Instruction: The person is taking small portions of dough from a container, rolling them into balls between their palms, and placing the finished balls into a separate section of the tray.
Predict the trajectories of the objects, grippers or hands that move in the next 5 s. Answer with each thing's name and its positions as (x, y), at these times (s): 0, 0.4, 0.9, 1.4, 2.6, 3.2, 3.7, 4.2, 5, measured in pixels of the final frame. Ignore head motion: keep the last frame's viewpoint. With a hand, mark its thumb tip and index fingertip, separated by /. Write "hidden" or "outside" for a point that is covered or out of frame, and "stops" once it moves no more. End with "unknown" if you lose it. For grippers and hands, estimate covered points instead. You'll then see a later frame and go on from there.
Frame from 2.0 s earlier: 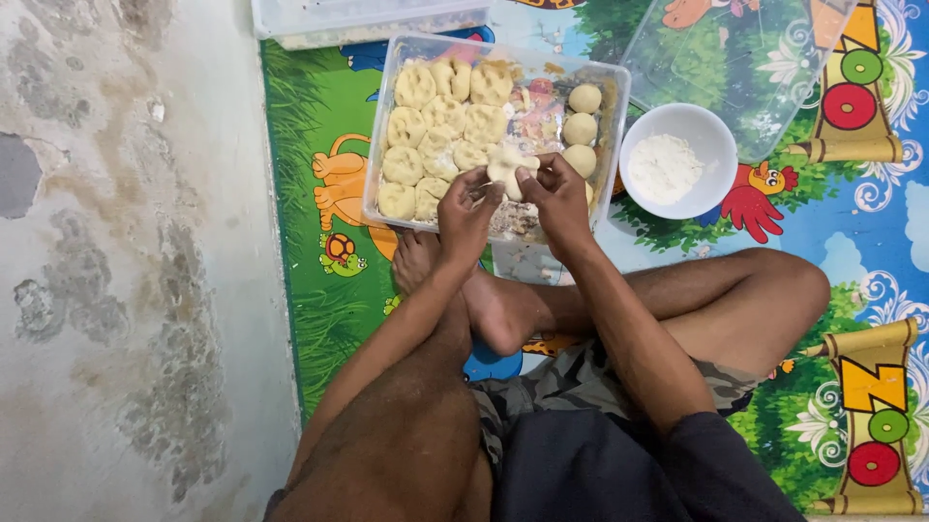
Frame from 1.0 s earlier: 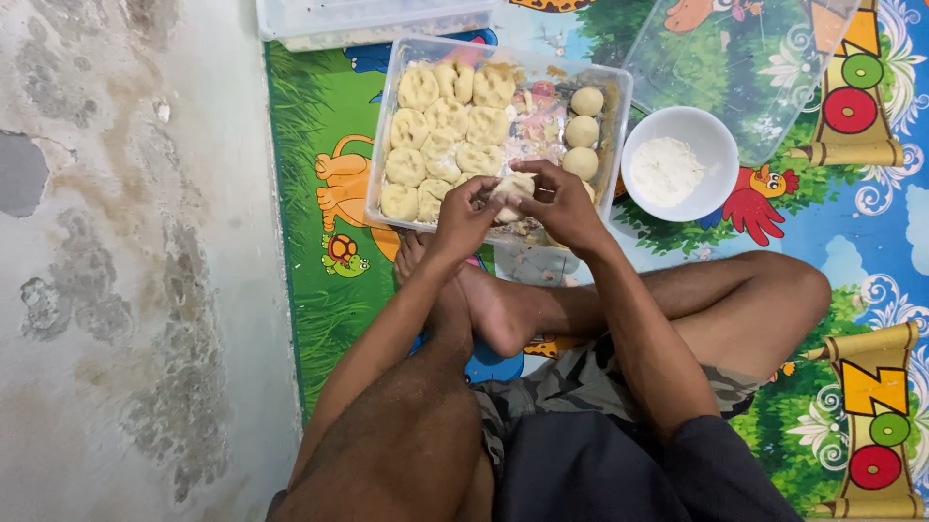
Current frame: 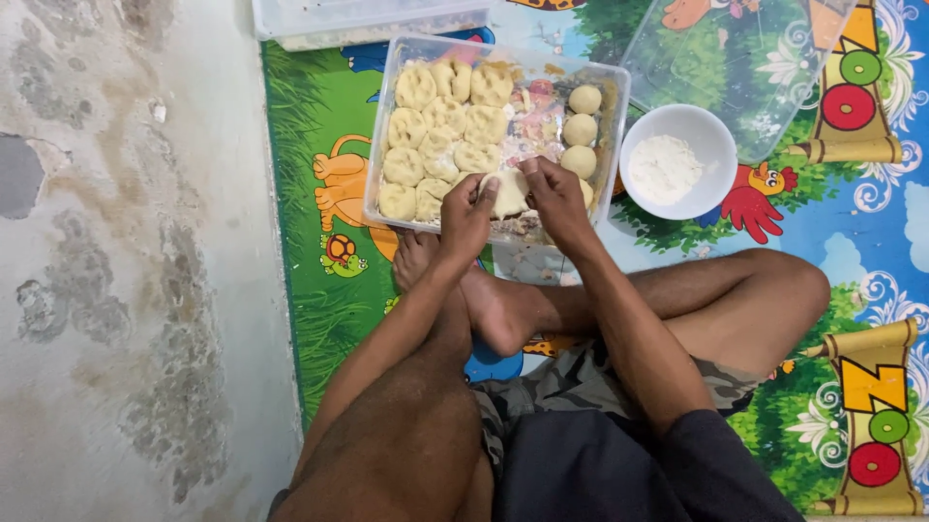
left hand: (489, 183)/(498, 179) (515, 197)/(507, 186) (499, 193)/(504, 192) (510, 198)/(502, 190) (494, 185)/(497, 186) (505, 198)/(491, 177) (514, 217)/(496, 180) (507, 193)/(499, 174) (513, 216)/(514, 205)
right hand: (521, 183)/(516, 175) (510, 198)/(517, 181) (514, 187)/(516, 179) (512, 208)/(515, 175) (528, 178)/(517, 184) (516, 188)/(512, 177) (511, 188)/(516, 181) (524, 173)/(520, 164) (510, 176)/(526, 190)

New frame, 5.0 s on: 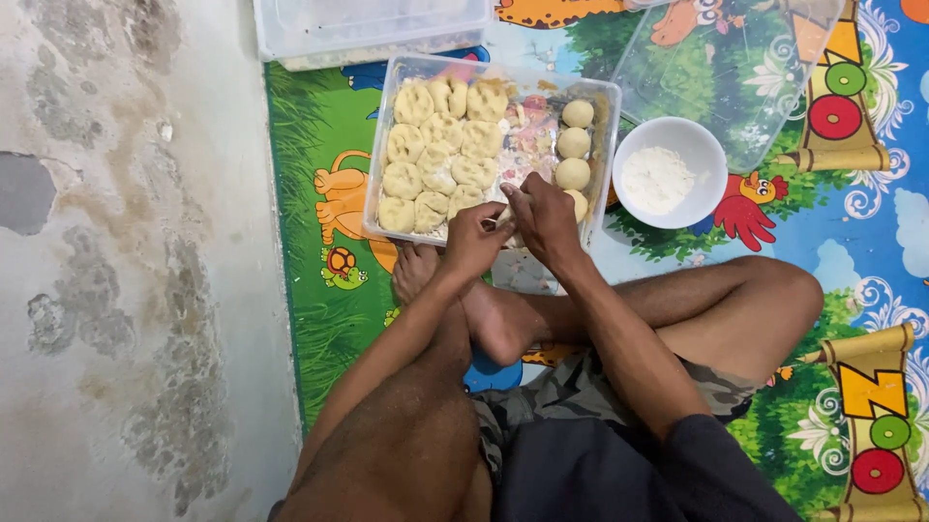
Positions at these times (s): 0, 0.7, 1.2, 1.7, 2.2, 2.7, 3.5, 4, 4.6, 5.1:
pale piece of dough: (502, 216) (502, 195) (498, 179) (511, 187) (520, 187) (682, 151) (679, 162) (680, 158) (664, 162) (695, 156)
left hand: (512, 226)/(512, 215) (499, 204)/(494, 198) (496, 186)/(486, 179) (502, 192)/(491, 186) (502, 198)/(493, 193) (504, 205)/(508, 204) (503, 211)/(509, 213) stops
right hand: (508, 187)/(523, 200) (506, 206)/(518, 174) (514, 191)/(521, 168) (528, 185)/(518, 181) (527, 181)/(530, 172) (678, 156)/(686, 144) (703, 155)/(702, 141) (685, 152)/(694, 136) (654, 148)/(660, 162) (672, 151)/(684, 147)

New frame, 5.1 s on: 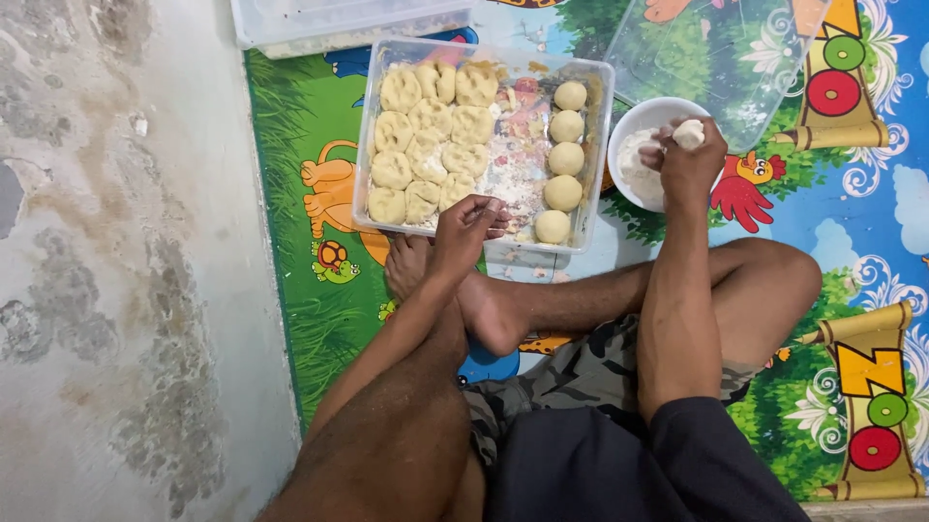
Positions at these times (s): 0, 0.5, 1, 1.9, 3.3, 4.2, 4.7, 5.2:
pale piece of dough: (688, 135) (689, 117) (506, 179) (507, 176) (494, 172) (495, 182) (536, 165) (507, 170)
left hand: (494, 205)/(501, 205) (496, 203)/(500, 203) (498, 177)/(492, 177) (500, 185)/(498, 176) (487, 152)/(473, 159) (458, 145)/(454, 145) (472, 157)/(469, 154) (510, 177)/(487, 161)
right hand: (665, 131)/(677, 126) (671, 110)/(668, 115) (494, 202)/(499, 146) (530, 147)/(517, 155) (524, 153)/(510, 140) (487, 179)/(487, 169) (512, 156)/(519, 154) (498, 193)/(499, 170)

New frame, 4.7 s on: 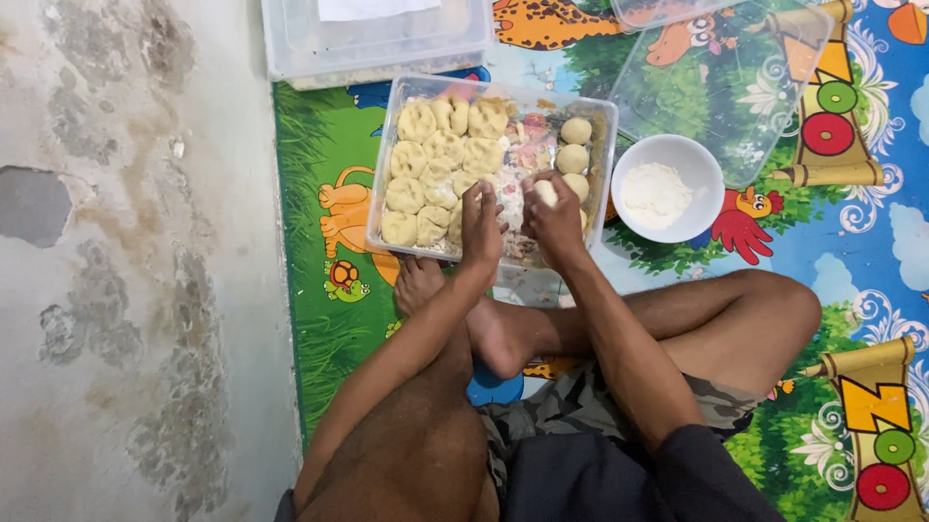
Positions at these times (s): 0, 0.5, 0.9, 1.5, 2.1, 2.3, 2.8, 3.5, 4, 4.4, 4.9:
pale piece of dough: (544, 193) (517, 197) (501, 205) (517, 214) (536, 206) (512, 217) (505, 218) (503, 209) (489, 211) (495, 211) (498, 217)
left hand: (484, 185)/(481, 182) (520, 203)/(498, 189) (513, 204)/(502, 196) (512, 221)/(514, 192) (524, 213)/(504, 180) (526, 221)/(512, 201) (518, 222)/(510, 208) (499, 210)/(492, 186) (491, 200)/(475, 185) (489, 214)/(487, 174) (487, 197)/(477, 196)
right hand: (522, 185)/(528, 182) (508, 218)/(509, 197) (522, 214)/(506, 198) (503, 209)/(498, 198) (514, 224)/(521, 214) (514, 223)/(513, 231) (509, 229)/(508, 200) (500, 226)/(515, 187) (505, 230)/(508, 172) (500, 216)/(495, 196) (510, 218)/(498, 209)

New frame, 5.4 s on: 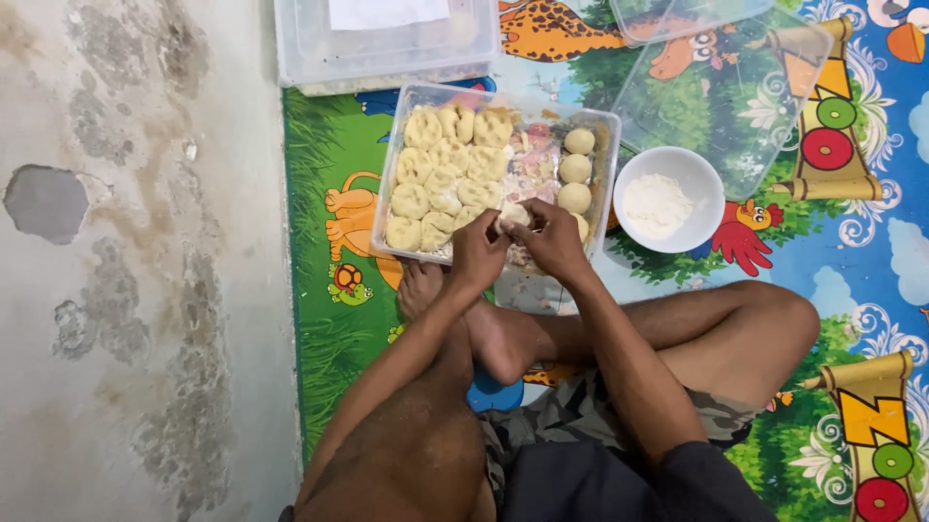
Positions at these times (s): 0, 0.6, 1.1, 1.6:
pale piece of dough: (512, 216) (529, 204) (521, 210) (518, 208)
left hand: (506, 231)/(507, 217) (512, 225)/(519, 202) (521, 233)/(511, 194) (512, 220)/(504, 207)
right hand: (512, 227)/(512, 209) (520, 212)/(517, 195) (529, 203)/(521, 200) (541, 190)/(517, 193)

